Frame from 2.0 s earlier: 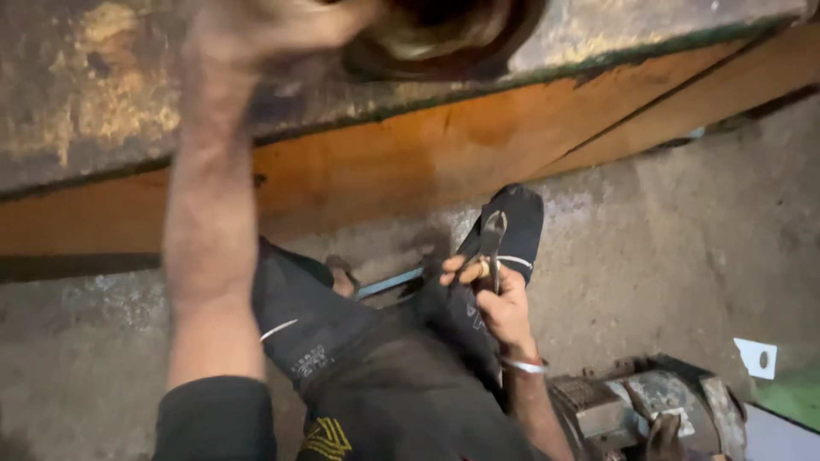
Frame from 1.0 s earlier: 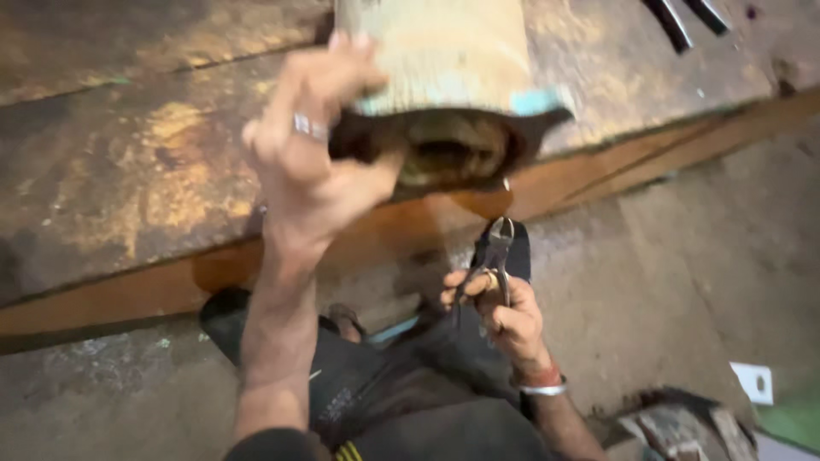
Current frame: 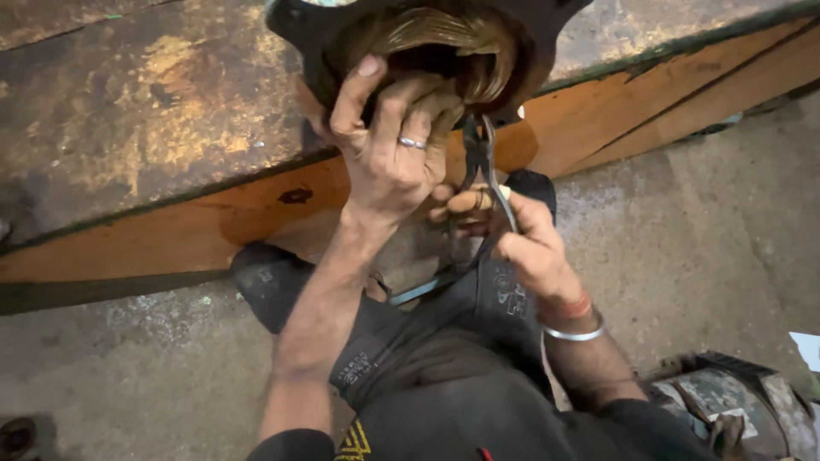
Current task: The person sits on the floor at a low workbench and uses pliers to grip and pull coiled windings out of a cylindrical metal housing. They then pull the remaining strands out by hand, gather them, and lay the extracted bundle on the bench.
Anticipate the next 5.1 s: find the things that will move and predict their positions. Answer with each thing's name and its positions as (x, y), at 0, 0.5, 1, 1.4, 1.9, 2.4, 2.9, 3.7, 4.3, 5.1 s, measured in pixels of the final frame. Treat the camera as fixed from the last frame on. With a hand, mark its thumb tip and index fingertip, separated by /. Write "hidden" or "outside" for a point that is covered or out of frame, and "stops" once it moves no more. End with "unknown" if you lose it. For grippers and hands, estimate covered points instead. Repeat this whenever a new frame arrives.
dark metal cutting pliers: (482, 173) (481, 168) (483, 174) (468, 174) (460, 158) (447, 162) (449, 154) (467, 149) (463, 154) (447, 217)
cylindrical motor housing with copper windings: (425, 51) (429, 54) (430, 53) (422, 49) (416, 6) outside outside (419, 41) (416, 42) (424, 52)
left hand: (451, 104)/(444, 95) (449, 122)/(445, 105) (439, 124)/(446, 109) (452, 119)/(441, 110) (444, 117)/(440, 110) (428, 127)/(426, 116) (419, 124)/(418, 111) (444, 121)/(439, 113) (447, 125)/(440, 120) (433, 139)/(432, 132)
right hand: (499, 243)/(461, 201) (507, 232)/(460, 200) (511, 236)/(463, 205) (504, 246)/(450, 203) (484, 237)/(449, 182) (457, 189)/(445, 235) (447, 171)/(444, 175) (480, 178)/(450, 190) (451, 177)/(451, 171) (429, 220)/(428, 210)

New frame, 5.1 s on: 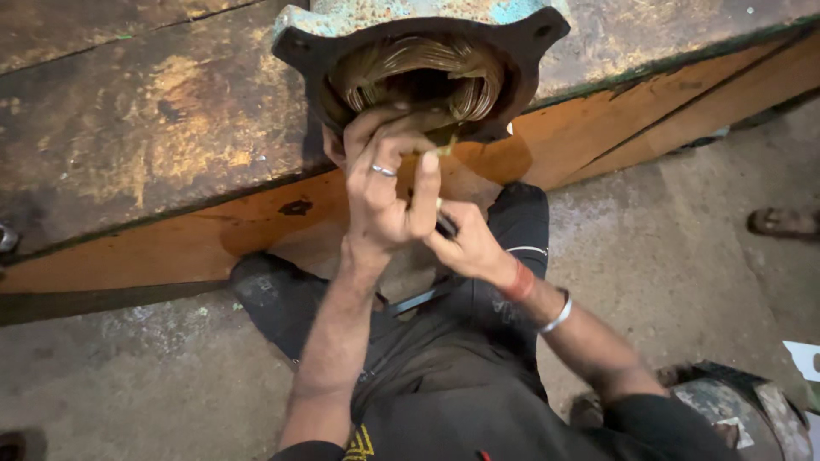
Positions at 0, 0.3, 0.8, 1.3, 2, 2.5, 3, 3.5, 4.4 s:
dark metal cutting pliers: (443, 224) (461, 245) (411, 275) (431, 257) (469, 178) (473, 181) (473, 181) (473, 177) (501, 212)
left hand: (429, 151)/(427, 144) (444, 178)/(435, 146) (458, 121)/(447, 95) (445, 127)/(445, 97) (435, 133)/(428, 112) (436, 133)/(431, 117) (435, 136)/(431, 129) (430, 140)/(431, 139) (456, 132)/(447, 116)
right hand: (426, 227)/(424, 217) (449, 261)/(443, 238) (416, 303)/(408, 283) (426, 279)/(421, 259) (483, 247)/(455, 197) (486, 257)/(461, 191) (485, 254)/(451, 201) (474, 227)/(455, 216) (489, 262)/(472, 226)

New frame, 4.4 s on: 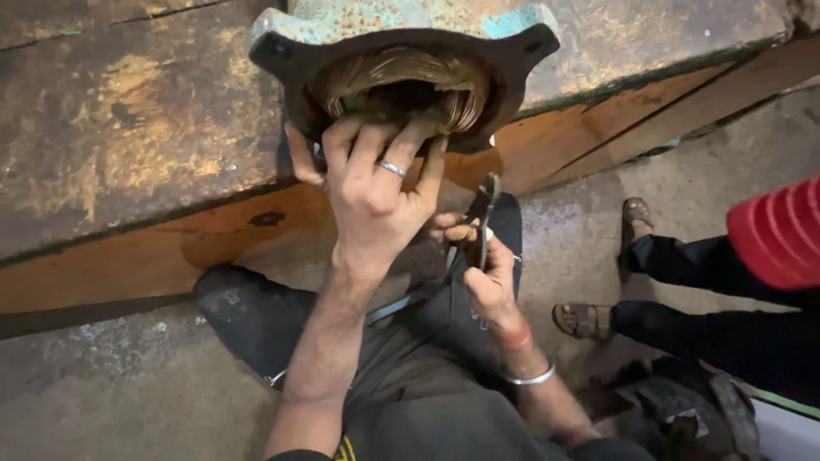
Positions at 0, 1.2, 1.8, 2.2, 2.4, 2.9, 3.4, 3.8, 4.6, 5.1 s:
dark metal cutting pliers: (479, 220) (466, 192) (466, 192) (469, 192) (466, 183) (452, 188) (429, 277) (452, 234) (404, 279) (404, 277)
cylindrical motor housing with copper windings: (402, 69) (395, 71) (393, 63) (390, 67) (391, 74) (390, 58) (394, 62) (404, 87) outside outside
left hand: (439, 142)/(430, 126) (434, 156)/(435, 126) (444, 172)/(437, 131) (431, 166)/(435, 127) (423, 165)/(431, 127) (422, 174)/(435, 133) (434, 160)/(435, 143) (442, 162)/(437, 154) (450, 169)/(450, 171) (376, 229)/(375, 221)
right hand: (468, 270)/(451, 235) (495, 267)/(444, 217) (496, 264)/(443, 222) (484, 254)/(458, 234) (465, 220)/(451, 206) (432, 204)/(442, 173) (430, 282)/(426, 276) (457, 282)/(430, 245) (417, 311)/(388, 285) (405, 299)/(391, 285)

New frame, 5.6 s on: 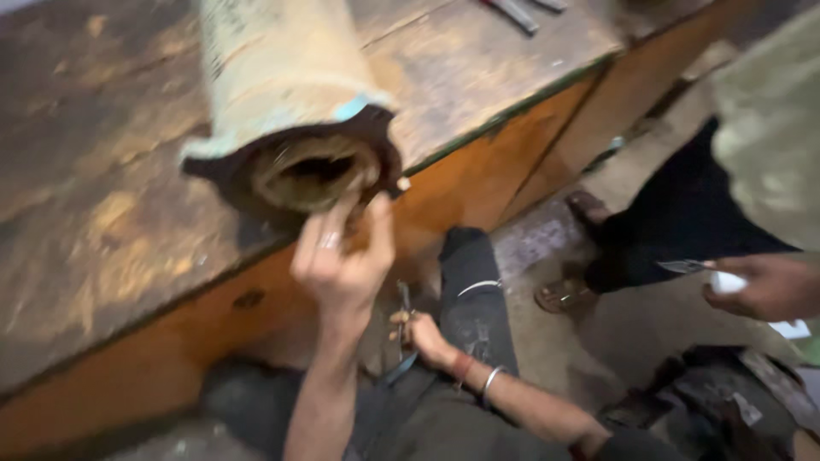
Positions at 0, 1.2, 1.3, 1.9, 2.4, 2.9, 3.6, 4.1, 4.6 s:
dark metal cutting pliers: (405, 315) (391, 307) (394, 308) (390, 286) (370, 273) (352, 273) (333, 242) stops
cylindrical motor housing with copper windings: (292, 109) (292, 109) (292, 109) (292, 109) (292, 109) (292, 109) (317, 152) (313, 149) (316, 156)
left hand: (371, 205)/(353, 204) (295, 236)/(272, 243) (292, 228)/(267, 230) (287, 219)/(276, 211) (311, 242)/(304, 231) (283, 276)/(269, 264) (285, 198)/(244, 178) (279, 200)/(262, 184) (286, 201)/(279, 191)
right hand: (402, 325)/(387, 314) (402, 336)/(381, 313) (399, 336)/(378, 312) (394, 335)/(363, 307) (401, 326)/(356, 293) (391, 328)/(339, 302) (408, 287)/(328, 266) (410, 279)/(328, 271) (394, 283)/(343, 274)

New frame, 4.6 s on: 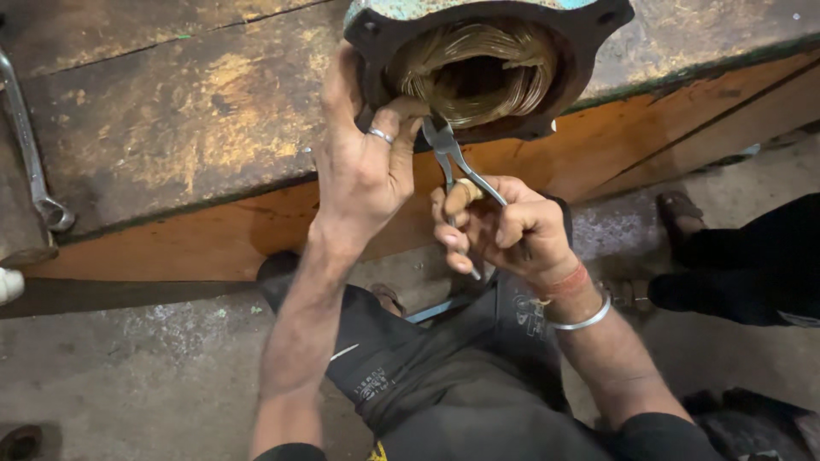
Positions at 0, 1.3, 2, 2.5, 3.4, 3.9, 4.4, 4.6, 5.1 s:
dark metal cutting pliers: (457, 173) (441, 180) (486, 169) (473, 164) (458, 168) (447, 162) (461, 257) (451, 264) (491, 227)
cylindrical motor housing with copper windings: (480, 64) (484, 63) (488, 59) (496, 62) (499, 61) (490, 69) (486, 77) (487, 72) (492, 70)
left hand: (416, 112)/(413, 98) (448, 126)/(417, 118) (422, 125)/(414, 115) (423, 120)/(411, 115) (425, 128)/(412, 119) (419, 127)/(411, 116) (448, 132)/(419, 107) (434, 124)/(422, 108) (420, 122)/(412, 111)
right hand: (511, 241)/(457, 214) (437, 219)/(433, 194) (526, 245)/(472, 195) (529, 236)/(462, 190) (460, 210)/(450, 199) (428, 179)/(426, 198) (456, 279)/(457, 260) (445, 286)/(448, 267) (481, 276)/(478, 271)

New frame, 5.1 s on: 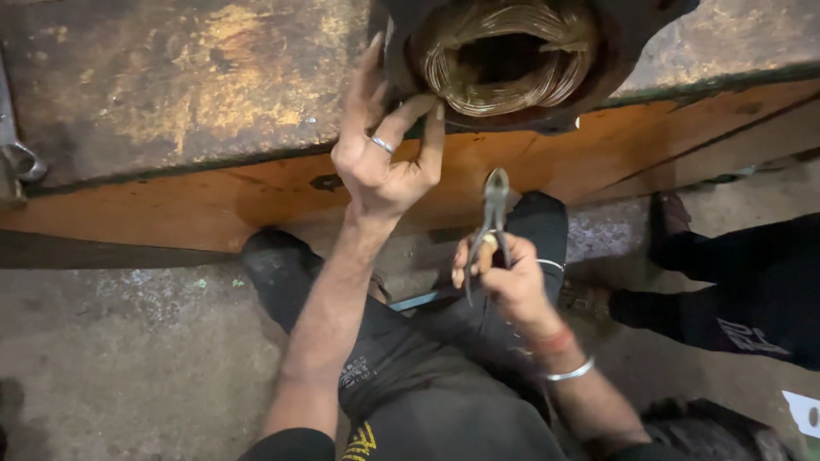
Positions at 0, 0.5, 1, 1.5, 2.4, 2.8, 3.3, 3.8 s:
dark metal cutting pliers: (492, 224) (433, 182) (422, 180) (431, 171) (433, 146) (424, 141) (439, 153) (409, 282)
left hand: (433, 107)/(427, 93) (440, 133)/(421, 92) (421, 135)/(422, 96) (426, 128)/(421, 99) (394, 141)/(398, 105) (447, 153)/(426, 99) (432, 165)/(409, 101) (457, 139)/(417, 75)
right hand: (476, 273)/(474, 269) (464, 268)/(427, 214) (438, 260)/(433, 198) (445, 216)/(444, 224) (419, 178)/(420, 182) (411, 165)/(411, 173) (440, 224)/(432, 214) (411, 270)/(404, 259)

